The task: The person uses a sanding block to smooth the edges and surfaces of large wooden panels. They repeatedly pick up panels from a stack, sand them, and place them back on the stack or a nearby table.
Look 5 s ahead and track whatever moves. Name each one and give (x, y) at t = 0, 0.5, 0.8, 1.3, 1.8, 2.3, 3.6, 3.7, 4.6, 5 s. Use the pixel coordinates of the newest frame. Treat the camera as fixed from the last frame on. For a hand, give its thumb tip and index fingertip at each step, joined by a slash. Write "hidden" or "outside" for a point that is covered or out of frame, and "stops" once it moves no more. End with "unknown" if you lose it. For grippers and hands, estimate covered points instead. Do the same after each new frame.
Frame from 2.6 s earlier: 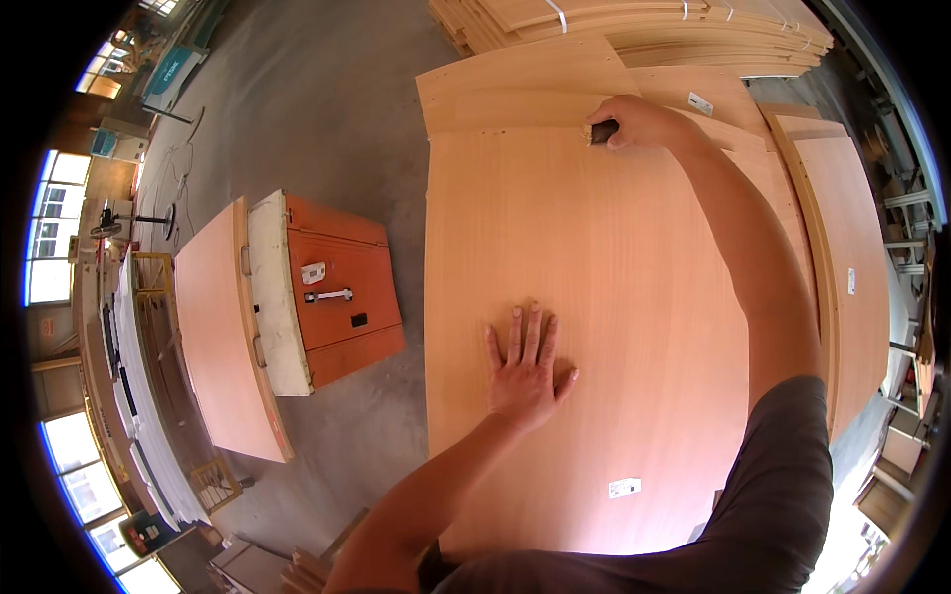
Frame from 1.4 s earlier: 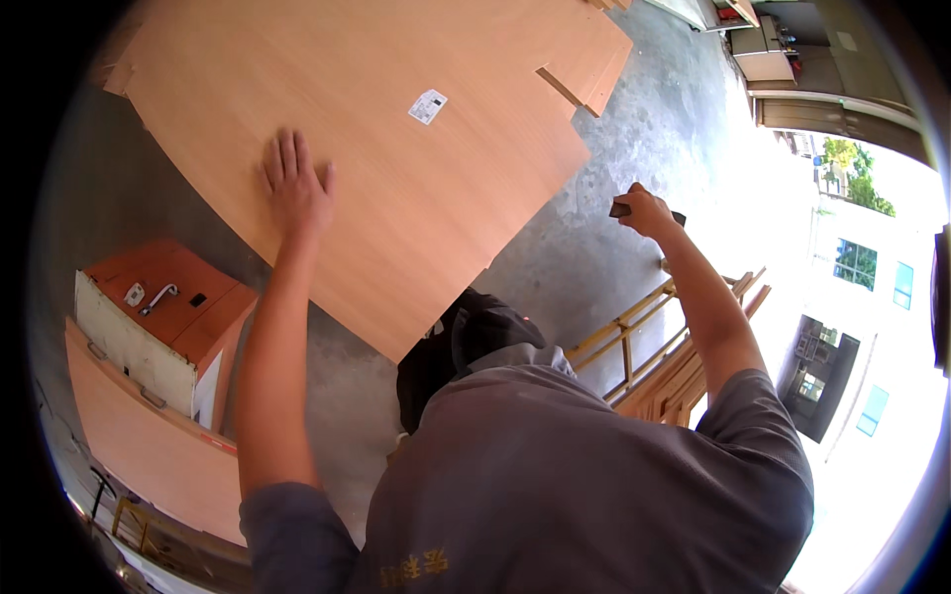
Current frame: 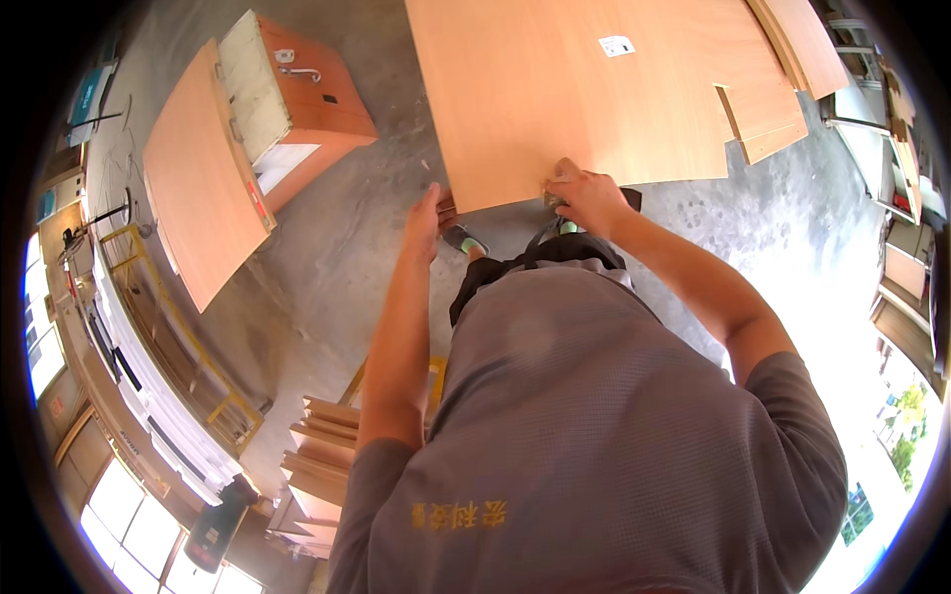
black hand-held sanding/scraping tool: (556, 198) (484, 215) (471, 170) (440, 26) outside (651, 85) (511, 147) (458, 141) (278, 162) (312, 202)
large wooden panel with white label: (557, 74) (557, 74) (557, 74) (586, 39) (602, 36) (595, 41) (359, 137) (320, 131) (222, 180) (225, 169)
left hand: (437, 186)/(454, 192) (449, 166)/(481, 189) (462, 181)/(485, 196) (475, 119)/(474, 138) (483, 142)/(466, 164) (490, 189)/(491, 196) (261, 294)/(280, 301) (252, 302)/(270, 308) (195, 293)/(204, 301) (213, 273)/(218, 272)
right hand: (564, 211)/(550, 191) (486, 227)/(489, 202) (469, 185)/(476, 163) (434, 33)/(447, 20) outside (634, 79)/(647, 87) (484, 150)/(490, 158) (433, 139)/(443, 146) (264, 166)/(280, 165) (303, 210)/(314, 190)

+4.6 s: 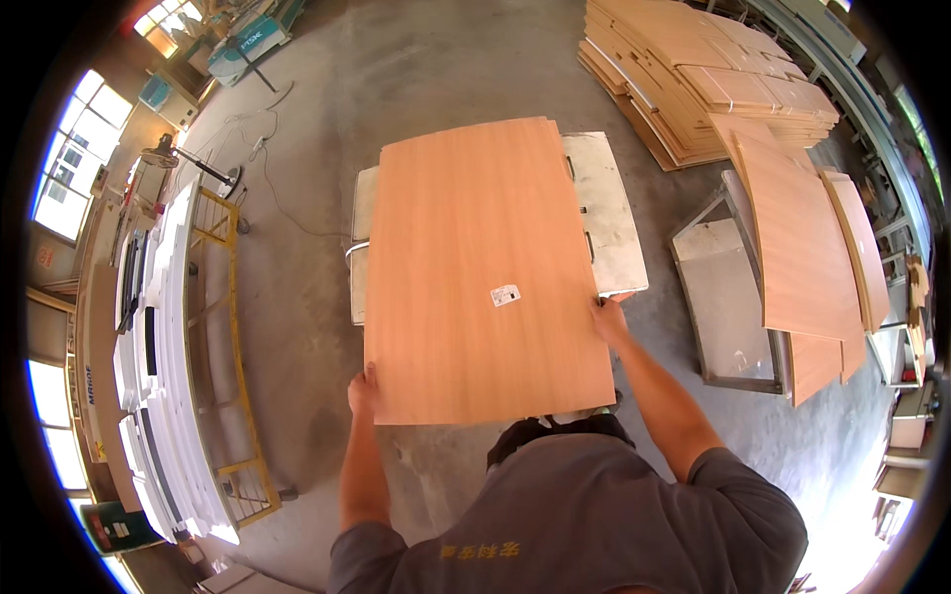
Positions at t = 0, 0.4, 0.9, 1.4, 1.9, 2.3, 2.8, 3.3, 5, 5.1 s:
black hand-held sanding/scraping tool: (602, 303) (601, 353) (612, 354) (604, 376) (704, 454) (734, 501) (775, 524) (806, 538) (779, 584) (778, 584)
left hand: (374, 362)/(368, 375) (394, 351)/(391, 352) (402, 348)/(396, 347) (419, 381)/(395, 376) (644, 344)/(648, 319) (772, 374)/(779, 362) (827, 422)/(827, 420) (834, 492)/(831, 492) outside outside
right hand: (590, 298)/(593, 305) (591, 357)/(600, 342) (598, 358)/(608, 338) (599, 383)/(602, 370) (700, 452)/(692, 457) (748, 500)/(732, 496) (783, 518)/(773, 520) (809, 537)/(806, 534) (779, 589)/(774, 587) (779, 587)/(776, 584)

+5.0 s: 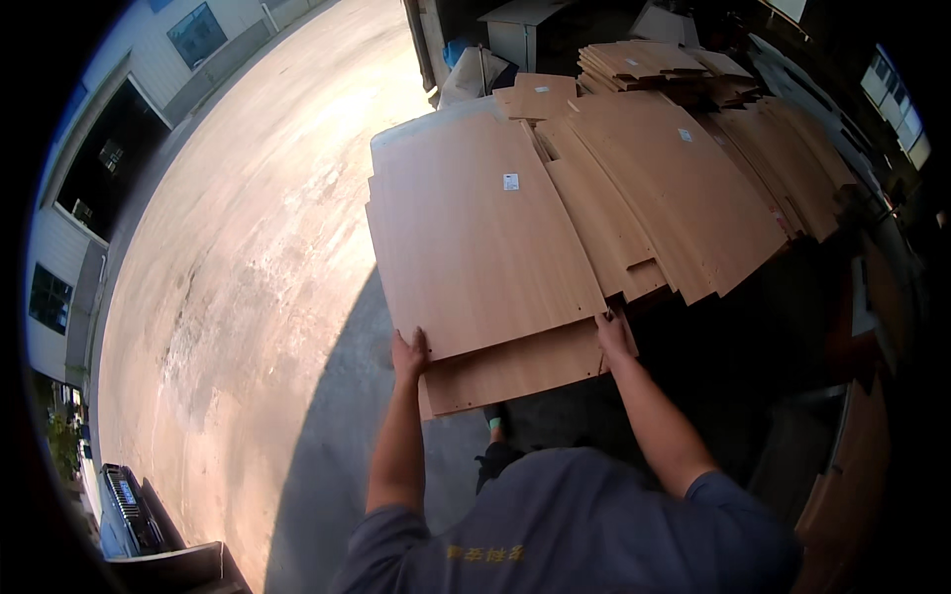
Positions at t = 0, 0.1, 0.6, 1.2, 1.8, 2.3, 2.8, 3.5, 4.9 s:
black hand-held sanding/scraping tool: (608, 316) (608, 316) (643, 324) (617, 332) (595, 359) (603, 347) (598, 366) (562, 249) (386, 158)
wooden panel with drilled holes and label: (475, 245) (475, 247) (483, 251) (472, 255) (458, 272) (455, 269) (467, 271) (460, 270) (423, 246)
left hand: (413, 325)/(398, 327) (419, 332)/(400, 330) (438, 344)/(432, 351) (418, 344)/(412, 351) (401, 356)/(390, 355) (400, 353)/(383, 351) (396, 313)/(373, 307) (392, 321)/(368, 313) (407, 316)/(381, 313)
right hand: (597, 309)/(603, 308) (593, 312)/(594, 317) (630, 324)/(640, 320) (607, 333)/(617, 327) (591, 379)/(594, 331) (591, 363)/(602, 327) (587, 372)/(605, 357) (557, 254)/(566, 246) (385, 170)/(386, 160)

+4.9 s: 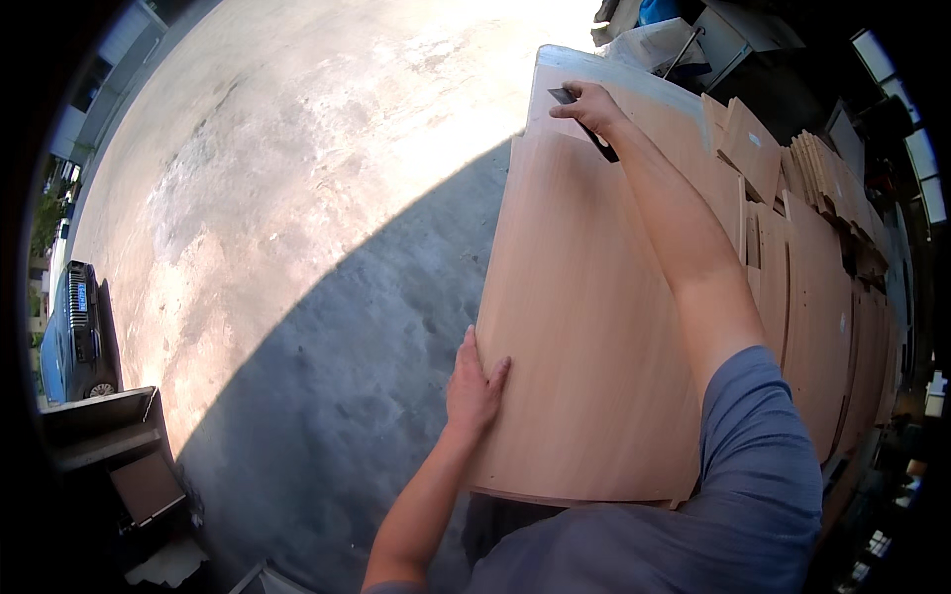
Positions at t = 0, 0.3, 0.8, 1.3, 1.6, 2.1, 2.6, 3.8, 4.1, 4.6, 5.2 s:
black hand-held sanding/scraping tool: (565, 98) (713, 370) (692, 470) (653, 476) (562, 475) (485, 466) (501, 363) (581, 203) (537, 288) (541, 322) (493, 508)
wooden panel with drilled holes and label: (594, 312) (604, 338) (624, 390) (609, 417) (594, 432) (558, 409) (588, 355) (610, 175) (610, 175) (597, 224) (609, 324)
left hand: (506, 362)/(465, 330) (491, 349)/(486, 339) (435, 438)/(439, 428) (439, 439)/(441, 424) (438, 431)/(454, 429) (462, 444)/(478, 451) (473, 423)/(473, 418) (526, 172)/(534, 154) (536, 178)/(532, 170) (533, 140)/(530, 148) (524, 185)/(535, 166)
right hand: (558, 116)/(561, 98) (709, 386)/(714, 357) (703, 481)/(689, 465) (667, 483)/(648, 470) (581, 488)/(561, 467) (494, 485)/(492, 456) (511, 376)/(518, 354) (563, 218)/(608, 190) (522, 303)/(568, 275) (520, 326)/(571, 316) (491, 499)/(500, 501)

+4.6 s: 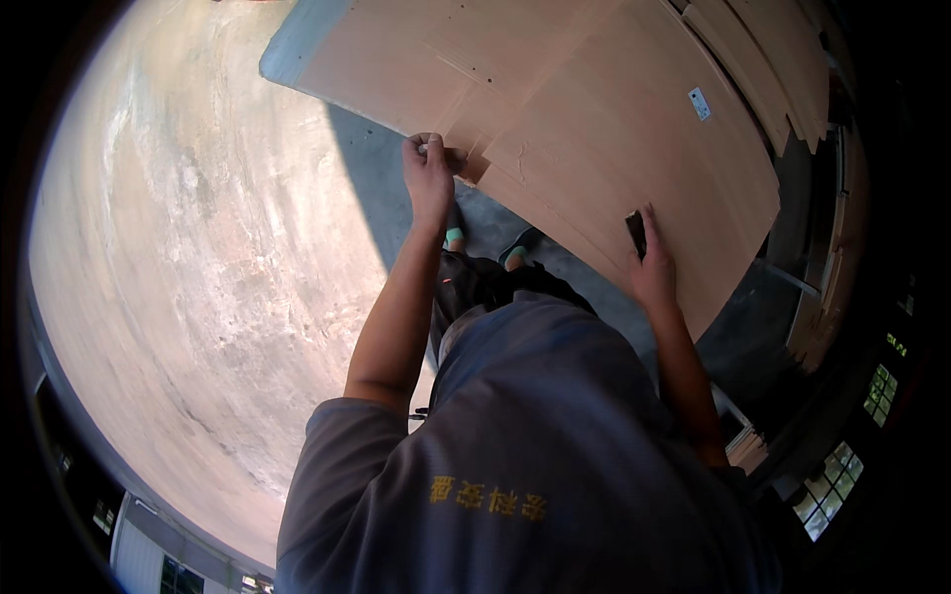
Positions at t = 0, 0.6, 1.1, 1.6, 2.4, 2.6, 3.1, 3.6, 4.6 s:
black hand-held sanding/scraping tool: (636, 233) (700, 312) (674, 340) (640, 355) (674, 354) (677, 351) (746, 231) (745, 174) (509, 223)
wooden panel with drilled holes and label: (624, 163) (647, 160) (656, 196) (779, 155) (569, 168) (569, 168) (569, 168) (569, 168) (634, 175)
left hand: (440, 137)/(443, 142) (501, 178)/(480, 153) (603, 295)/(649, 286) unknown
right hand: (629, 251)/(645, 207) (695, 311)/(697, 303) (672, 338)/(670, 328) (638, 355)/(642, 351) (669, 356)/(681, 355) (672, 356)/(682, 354) (743, 236)/(748, 230) (742, 186)/(742, 163) (529, 243)/(512, 214)

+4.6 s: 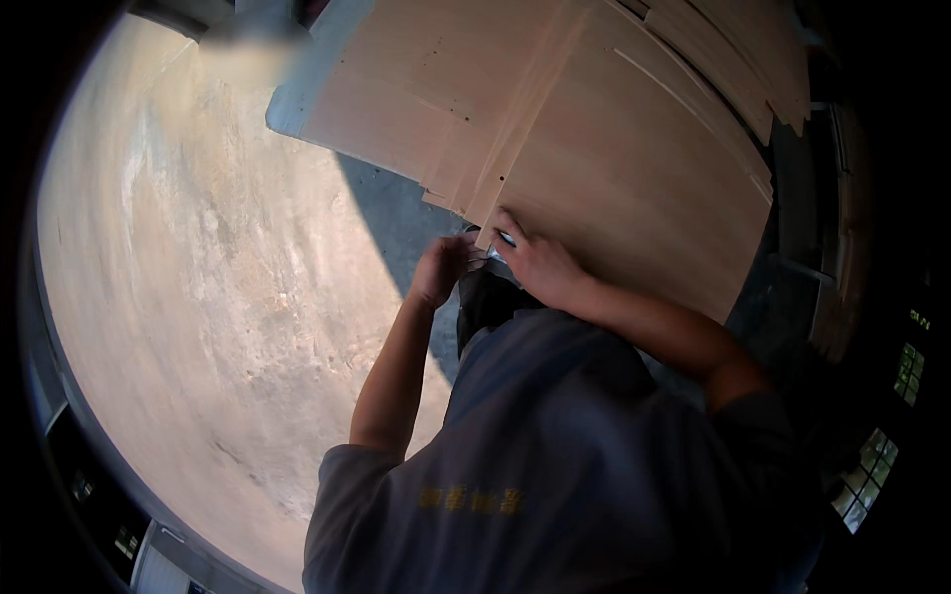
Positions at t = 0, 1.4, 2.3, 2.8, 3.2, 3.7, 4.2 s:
black hand-held sanding/scraping tool: (502, 242) hidden (668, 352) (676, 345) (726, 251) (759, 203) (754, 190)
wooden panel with drilled holes and label: (624, 186) (711, 40) (721, 23) stops
left hand: (453, 241)/(479, 237) outside (538, 78)/(517, 45) (538, 82)/(521, 48) (533, 88)/(516, 54) (543, 93)/(528, 60) (547, 93)/(531, 61)
right hand: (522, 259)/(504, 234) (798, 154)/(794, 157) (662, 352)/(676, 353) (672, 344)/(682, 341) (723, 251)/(727, 248) (753, 205)/(758, 192) (750, 199)/(750, 180)

